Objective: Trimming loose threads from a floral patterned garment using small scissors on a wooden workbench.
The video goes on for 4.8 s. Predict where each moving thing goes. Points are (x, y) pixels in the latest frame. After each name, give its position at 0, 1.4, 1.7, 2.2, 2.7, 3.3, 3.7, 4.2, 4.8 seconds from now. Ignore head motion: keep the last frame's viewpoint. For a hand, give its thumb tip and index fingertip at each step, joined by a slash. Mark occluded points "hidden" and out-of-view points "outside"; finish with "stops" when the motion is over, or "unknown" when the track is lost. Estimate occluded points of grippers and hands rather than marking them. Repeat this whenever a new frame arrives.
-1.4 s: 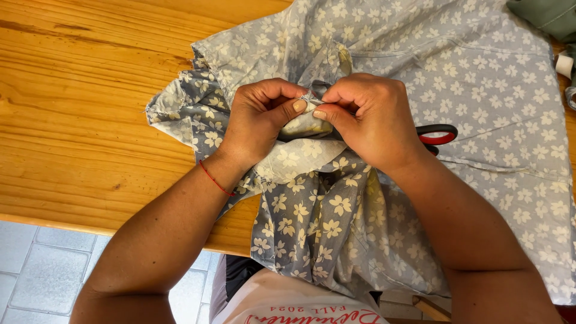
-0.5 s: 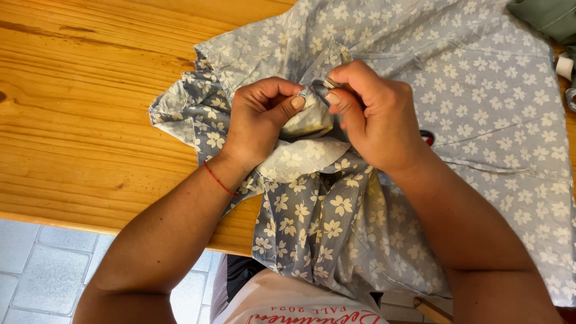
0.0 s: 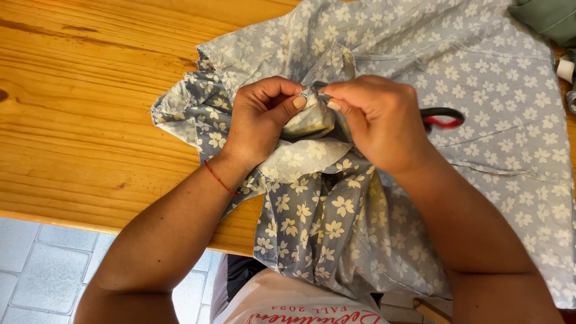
red and black scissors: (429, 117) (431, 134) (427, 132) (425, 133) (426, 136) (423, 138) (420, 140) (426, 136) (427, 137)
left hand: (306, 100)/(305, 92) (311, 106)/(312, 98) (312, 106)/(311, 98) (313, 109)/(313, 101) (313, 108)/(314, 101) stops
right hand: (333, 96)/(322, 89) (331, 107)/(336, 105) (321, 112)/(336, 108) (319, 112)/(327, 109) (319, 111)/(327, 108) (317, 109)/(328, 110) (317, 104)/(332, 104) (321, 108)/(337, 109) (323, 109)/(335, 113)

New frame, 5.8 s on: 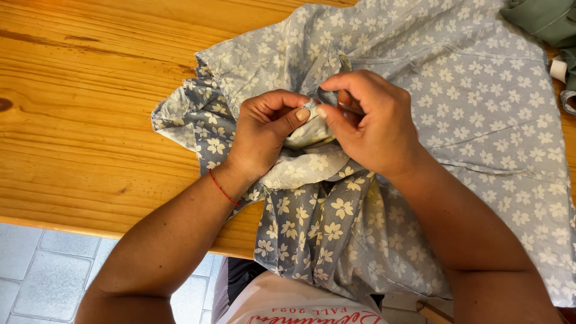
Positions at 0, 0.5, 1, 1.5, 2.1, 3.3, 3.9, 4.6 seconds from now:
red and black scissors: (351, 110) (412, 106) stops
right hand: (320, 106)/(325, 89) (328, 104)/(330, 123) (337, 101)/(338, 118) (332, 100)/(324, 113) (337, 98)/(332, 109) (330, 103)/(325, 114) (333, 103)/(335, 118) (335, 110)/(316, 83)

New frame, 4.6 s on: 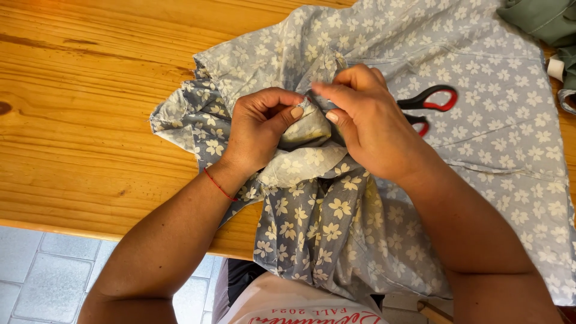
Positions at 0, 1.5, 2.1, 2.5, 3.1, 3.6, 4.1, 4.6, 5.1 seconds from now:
red and black scissors: (410, 107) (412, 129) (410, 131) (409, 134) (408, 134) (411, 134) (413, 136) stops
right hand: (332, 110)/(314, 84) (318, 116)/(320, 110) (319, 114)/(320, 111) (314, 111)/(319, 111) (316, 108)/(322, 107) (318, 110)/(326, 111) (317, 111)/(327, 113) (318, 110)/(328, 111) (319, 113)/(330, 115)

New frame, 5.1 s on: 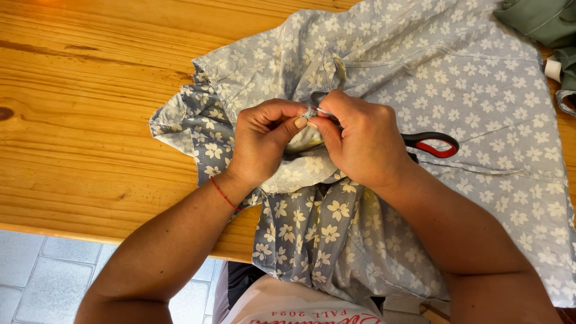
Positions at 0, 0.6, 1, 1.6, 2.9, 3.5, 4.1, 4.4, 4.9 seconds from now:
red and black scissors: (410, 140) (406, 140) (409, 140) (414, 137) (424, 104) (410, 105) (433, 136) (419, 132) (415, 134)
right hand: (315, 116)/(327, 118) (313, 112)/(323, 113) (313, 113)/(327, 115) (318, 112)/(325, 100) (344, 97)/(337, 103) (327, 108)/(324, 114) (333, 104)/(340, 63) (323, 116)/(323, 106) (319, 125)/(335, 132)

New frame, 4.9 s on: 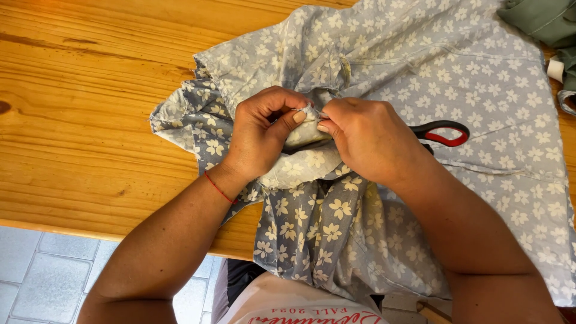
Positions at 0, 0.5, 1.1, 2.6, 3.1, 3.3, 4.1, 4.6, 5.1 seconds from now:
red and black scissors: (419, 132) (393, 168) (352, 111) (419, 115) (370, 107) (352, 119) (348, 116) (357, 126) (351, 115)
left hand: (305, 112)/(307, 108) (312, 119)/(314, 119) (303, 116)/(296, 116) (311, 113)/(314, 111) (308, 112)/(309, 113) (307, 109)/(312, 115) (305, 113)/(300, 93) (305, 114)/(310, 109) (310, 114)/(313, 112)
right hand: (322, 122)/(338, 130) (327, 124)/(309, 82) (323, 123)/(324, 107) (334, 99)/(338, 105) (329, 95)/(331, 93) (311, 113)/(314, 103) (313, 111)/(313, 119) (317, 116)/(314, 116) (310, 117)/(317, 121)

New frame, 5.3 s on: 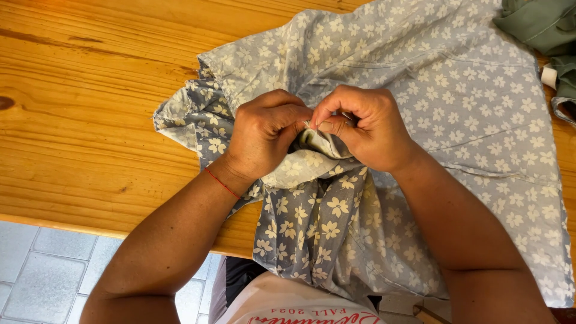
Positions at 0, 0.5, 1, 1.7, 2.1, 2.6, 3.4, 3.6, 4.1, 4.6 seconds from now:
red and black scissors: (348, 118) (367, 111) (353, 110) (402, 116) (352, 121) (406, 112) (381, 89) (381, 89) (396, 95) (398, 104)
left hand: (312, 115)/(315, 117) (301, 106)/(302, 108) (307, 117)/(304, 126) (329, 145)/(315, 155) (308, 111)/(310, 112) (314, 117)/(320, 115) (309, 106)/(314, 109) (309, 108)/(314, 111) (313, 110)/(318, 109) (312, 114)/(317, 111)
right hand: (309, 115)/(312, 120) (320, 115)/(329, 106) (316, 119)/(327, 117) (329, 95)/(339, 102) (316, 140)/(329, 128) (326, 97)/(329, 101) (319, 105)/(317, 112) (322, 105)/(318, 118) (318, 104)/(315, 112) (329, 102)/(323, 115)

